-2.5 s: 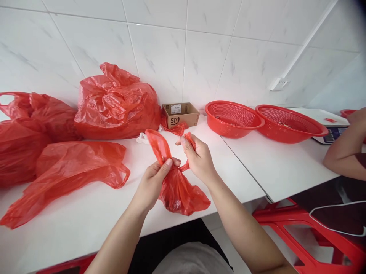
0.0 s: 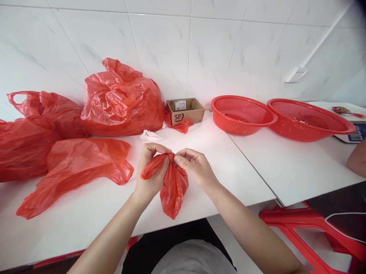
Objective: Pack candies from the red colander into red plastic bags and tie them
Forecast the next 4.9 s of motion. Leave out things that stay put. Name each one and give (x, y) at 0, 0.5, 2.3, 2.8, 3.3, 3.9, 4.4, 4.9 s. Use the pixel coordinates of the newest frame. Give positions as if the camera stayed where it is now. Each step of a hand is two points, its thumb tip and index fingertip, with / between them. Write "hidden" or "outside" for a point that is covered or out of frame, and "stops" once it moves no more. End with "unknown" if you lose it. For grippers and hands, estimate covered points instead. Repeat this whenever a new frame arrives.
red plastic bag: (80, 164) (80, 164) (80, 164) (80, 164) (79, 165) (158, 163) (188, 196) (179, 189)
red plastic colander: (243, 115) (243, 115) (243, 115) (243, 115) (243, 115) (243, 113) (234, 127) (232, 122)
left hand: (169, 156)/(163, 155) (171, 159)/(173, 154) unknown
right hand: (173, 160)/(174, 162) (181, 160)/(178, 159) (176, 184)/(177, 187) (176, 184)/(176, 188) (176, 183)/(175, 187) (216, 124)/(215, 117) (209, 136)/(206, 125) (219, 191)/(205, 192)

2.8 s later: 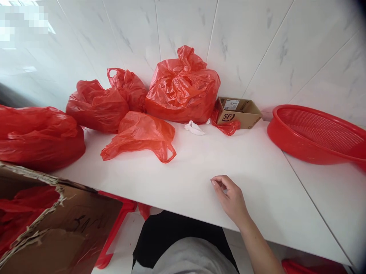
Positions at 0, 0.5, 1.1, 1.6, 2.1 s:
red plastic bag: (142, 135) (144, 133) (215, 156) (237, 202) (227, 190)
red plastic colander: (320, 135) (320, 135) (334, 133) (312, 146) outside
right hand: (214, 182)/(212, 185) (215, 181)/(212, 184) (294, 136)/(294, 127) (271, 146)/(270, 133) (346, 225)/(312, 214)

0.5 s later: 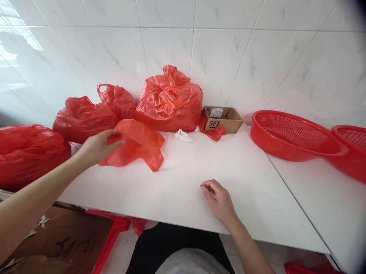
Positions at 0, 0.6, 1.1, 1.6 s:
red plastic bag: (133, 145) (197, 162) (219, 203) (211, 193)
red plastic colander: (295, 136) (299, 134) (283, 146) (307, 141)
left hand: (129, 141)/(123, 134) (189, 137)/(192, 125) (200, 174)/(199, 167) (204, 181)/(201, 173)
right hand: (204, 186)/(201, 190) (264, 139)/(263, 131) (250, 149)/(248, 137) (284, 208)/(263, 203)

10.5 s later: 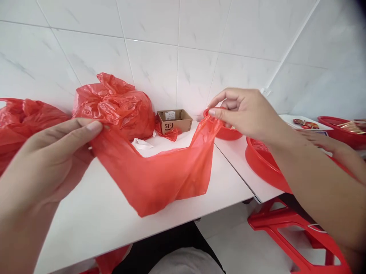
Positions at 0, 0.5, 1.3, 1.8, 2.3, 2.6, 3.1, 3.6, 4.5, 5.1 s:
red plastic bag: (163, 179) (165, 163) (163, 162) (164, 164) (168, 166) (172, 177) (170, 170) (166, 182) (166, 165) (154, 183)
left hand: (99, 124)/(103, 127) (177, 130)/(169, 134) (156, 142)/(158, 140) (144, 158)/(149, 159) (168, 140)/(171, 140) (172, 163)/(172, 147) (160, 143)/(163, 151) (171, 147)/(162, 159) (165, 151)/(161, 152) (154, 154)/(154, 151)

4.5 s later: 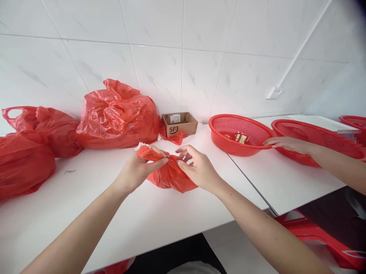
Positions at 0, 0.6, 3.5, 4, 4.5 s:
red plastic bag: (170, 174) (158, 194) hidden hidden hidden
red bag stuffed with plastic bags: (50, 128) (50, 128) (51, 130) (50, 128) (15, 67)
left hand: (169, 159)/(165, 160) (157, 162)/(157, 158) (65, 135)/(59, 125) (55, 125)/(50, 122) outside
right hand: (178, 161)/(176, 155) (163, 165)/(163, 167) unknown

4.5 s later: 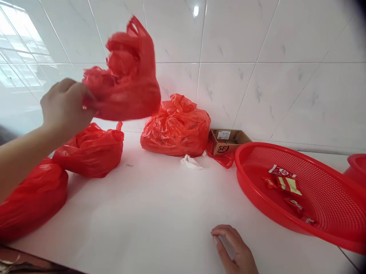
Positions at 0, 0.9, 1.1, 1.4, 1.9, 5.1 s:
red bag stuffed with plastic bags: (126, 84) (166, 188) (150, 189) (138, 169) (128, 161) (128, 161)
red plastic bag: hidden (185, 179) (194, 174) (239, 162) (245, 233) (224, 253)
small red wrapped candy: (270, 183) (270, 183) (270, 183) (270, 183) (270, 183) (259, 169)
left hand: (92, 104)/(91, 102) (150, 224)/(152, 190) (178, 213)/(179, 180) (162, 178)/(168, 163) (179, 158)/(174, 176) (214, 223)/(190, 185)
right hand: (218, 235)/(214, 238) (188, 200)/(181, 174) (204, 172)/(199, 166) (267, 157)/(265, 152) (272, 233)/(262, 222) (258, 171)/(258, 168)

